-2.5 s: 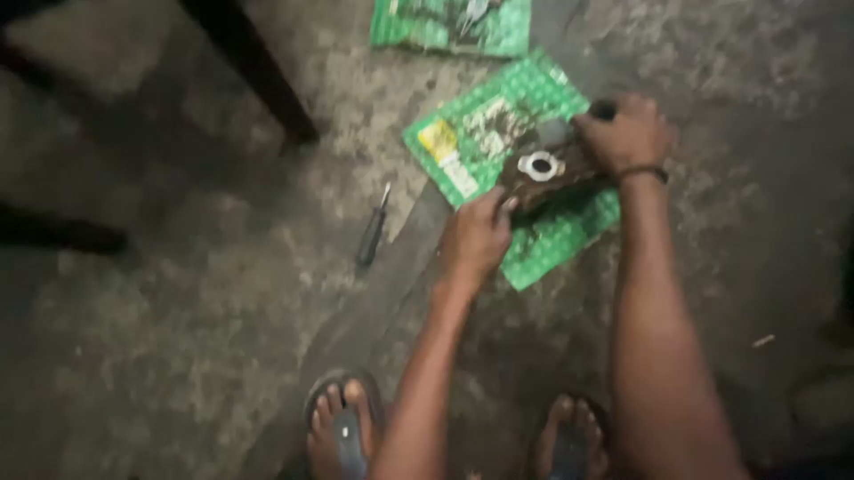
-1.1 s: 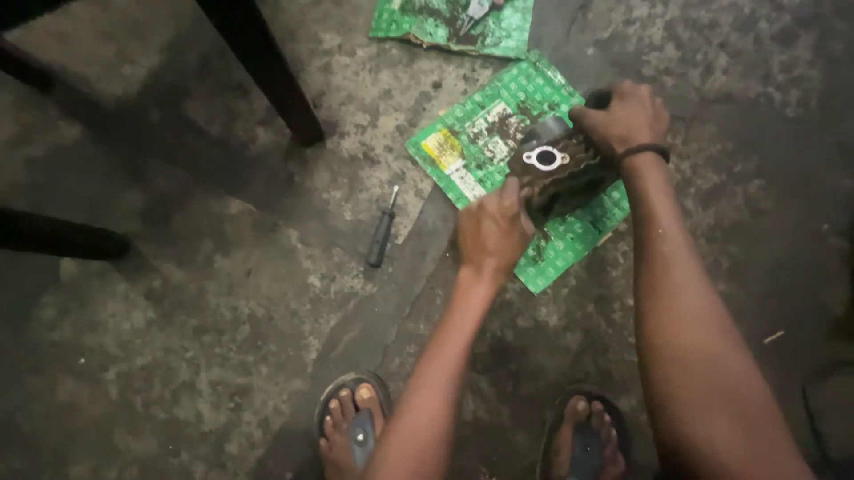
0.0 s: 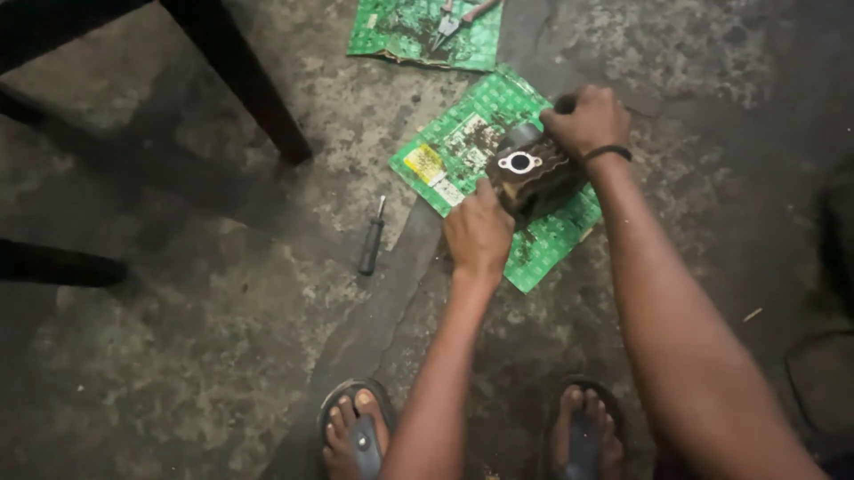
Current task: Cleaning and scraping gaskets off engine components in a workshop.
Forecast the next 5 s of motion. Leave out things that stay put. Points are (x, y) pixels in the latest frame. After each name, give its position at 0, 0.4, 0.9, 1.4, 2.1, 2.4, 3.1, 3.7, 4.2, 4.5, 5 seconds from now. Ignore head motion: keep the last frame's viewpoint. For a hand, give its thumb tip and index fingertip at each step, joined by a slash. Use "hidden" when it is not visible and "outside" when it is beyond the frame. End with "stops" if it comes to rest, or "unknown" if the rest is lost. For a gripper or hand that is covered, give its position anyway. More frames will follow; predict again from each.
left hand: (494, 204)/(488, 192) (498, 193)/(490, 181) (502, 183)/(497, 181) (503, 177)/(494, 179) (506, 184)/(496, 188) (515, 190)/(507, 193) (500, 191)/(483, 194) (498, 195)/(483, 192) (492, 199)/(484, 200) (511, 196)/(500, 201) (513, 205)/(515, 194)
right hand: (544, 115)/(561, 105) (537, 109)/(553, 110) (532, 120)/(549, 113) (546, 122)/(600, 100) (543, 117)/(601, 103) (542, 117)/(602, 95) (550, 109)/(585, 103) (547, 108)/(594, 99) (563, 106)/(585, 106) (563, 109)/(584, 110) (555, 108)/(577, 107)

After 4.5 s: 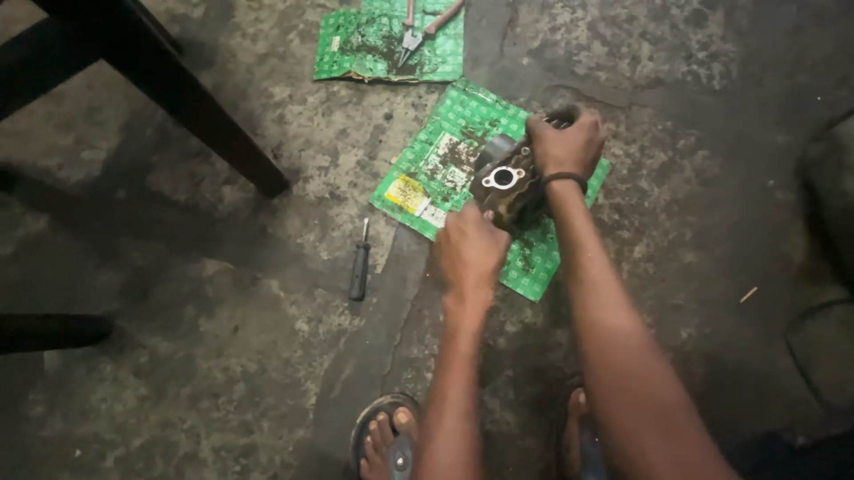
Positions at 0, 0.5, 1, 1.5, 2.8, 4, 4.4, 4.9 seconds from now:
left hand: (493, 215)/(482, 221) (496, 225)/(497, 214) (481, 229)/(484, 201) (484, 235)/(488, 209) (500, 215)/(477, 221) (470, 215)/(450, 217) (477, 222)/(489, 197) (452, 247)/(459, 234)

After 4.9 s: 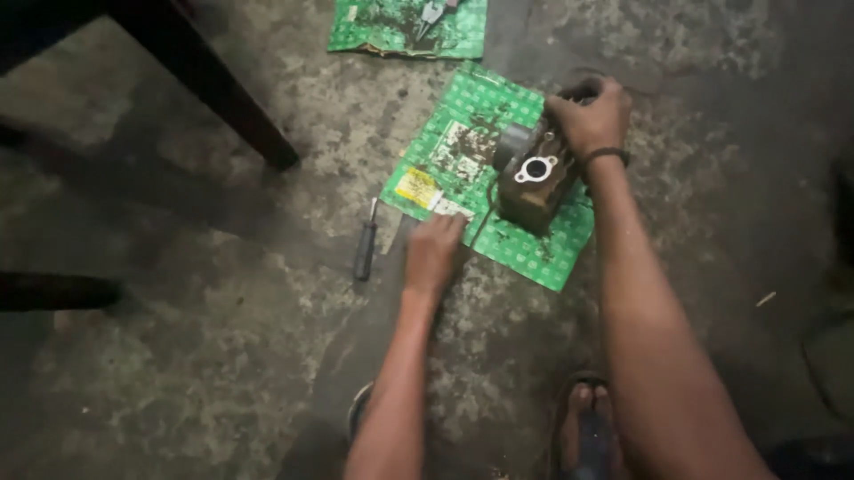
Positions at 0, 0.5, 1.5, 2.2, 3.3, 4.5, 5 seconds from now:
left hand: (458, 230)/(466, 216) (487, 196)/(479, 197) (505, 192)/(506, 208) (502, 205)/(487, 217) (498, 203)/(486, 198) (503, 172)/(482, 184) (499, 183)/(492, 169)
right hand: (546, 94)/(565, 88) (547, 93)/(558, 92) (553, 94)/(561, 95) (547, 99)/(555, 95) (547, 106)/(562, 97) (542, 107)/(562, 96) (536, 93)/(541, 86)

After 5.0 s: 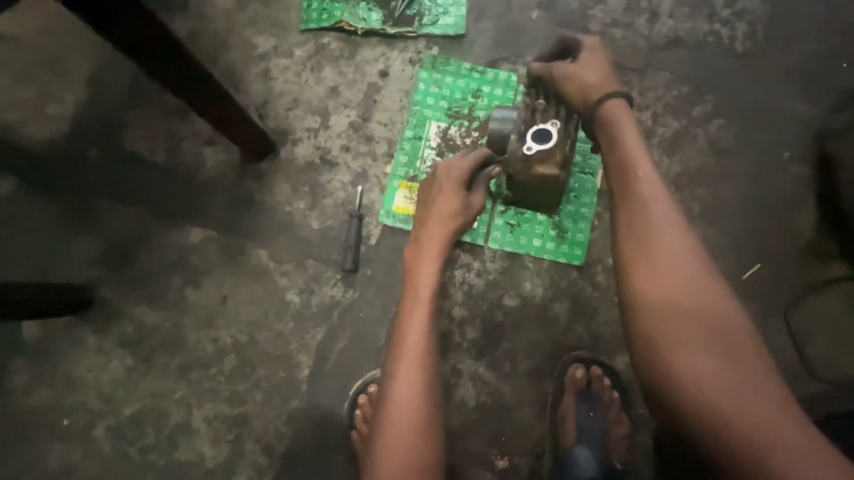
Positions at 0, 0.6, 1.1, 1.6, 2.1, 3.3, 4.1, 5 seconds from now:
flat metal scraper blade: (486, 165) (495, 160) (504, 155) (465, 169) (488, 171) hidden (501, 193) (525, 152)
green plastic packet with yellow label: (494, 160) (513, 174) (509, 157) (509, 157) (509, 157) (509, 157) (509, 157) (500, 143)
left hand: (497, 167)/(490, 152) (492, 177)/(508, 155) (506, 151)/(503, 145) (487, 162)/(478, 163) (501, 169)/(490, 156) (504, 185)/(507, 167) (508, 185)/(503, 181) (543, 189)/(534, 170)
right hand: (535, 68)/(540, 61) (531, 76)/(533, 67) (526, 68)/(528, 64) (519, 83)/(524, 78) (506, 95)/(504, 80) (523, 107)/(554, 74) (551, 94)/(557, 81) (561, 79)/(553, 78)

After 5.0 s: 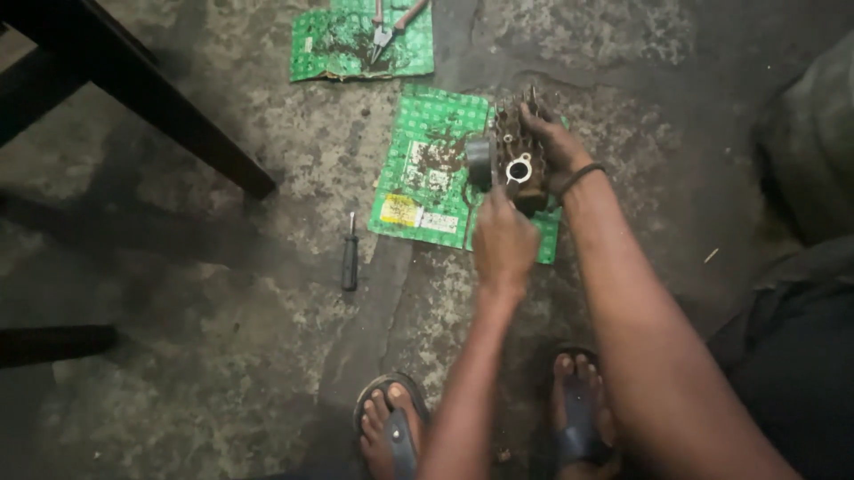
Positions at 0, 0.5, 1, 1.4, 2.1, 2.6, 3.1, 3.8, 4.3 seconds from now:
flat metal scraper blade: (496, 177) (511, 195) (509, 193) (509, 192) (509, 192) (507, 197) (503, 187) (503, 198) (510, 199)
left hand: (517, 209)/(507, 193) (523, 209)/(519, 198) (519, 202)/(516, 190) (524, 203)/(518, 192) (513, 190)/(507, 189) (515, 189)/(510, 204) (513, 175)/(505, 200) (515, 183)/(514, 191) (535, 192)/(523, 195)
right hand: (523, 109)/(517, 108) (519, 111)/(511, 115) (518, 107)/(512, 114) (519, 105)/(511, 111) (518, 110)/(512, 115) (516, 108)/(514, 108) (517, 110)/(515, 108) (525, 120)/(533, 112) (531, 115)/(539, 108)

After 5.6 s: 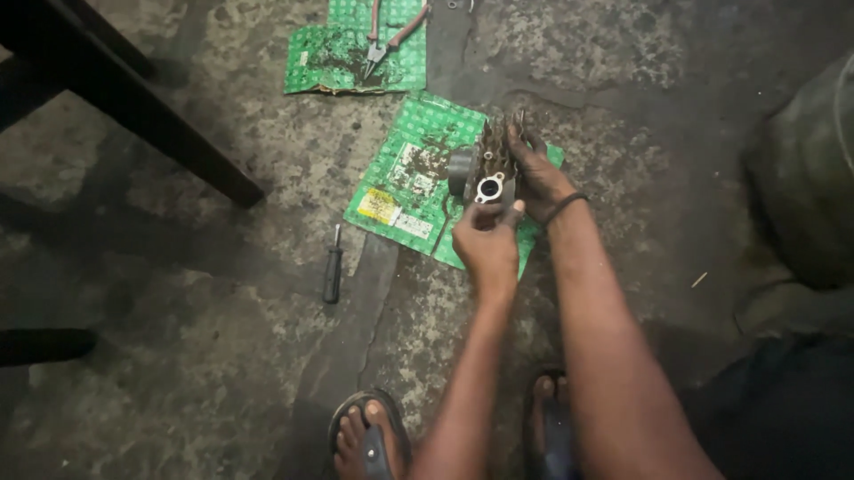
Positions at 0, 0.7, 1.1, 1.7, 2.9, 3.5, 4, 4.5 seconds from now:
flat metal scraper blade: (496, 213) (495, 218) (497, 205) (492, 197) (492, 205) hidden hidden hidden
left hand: (520, 204)/(507, 212) (516, 208)/(503, 213) (515, 202)/(499, 206) (493, 208)/(478, 192) (511, 219)/(499, 201) (511, 213)/(505, 217) (506, 201)/(500, 199) (497, 200)/(492, 199)
right hand: (513, 134)/(518, 127) (512, 130)/(511, 122) (508, 130)/(512, 124) (509, 127)/(513, 123) (505, 130)/(496, 135) (499, 141)/(491, 146) (494, 138)/(505, 135) (489, 141)/(505, 130)

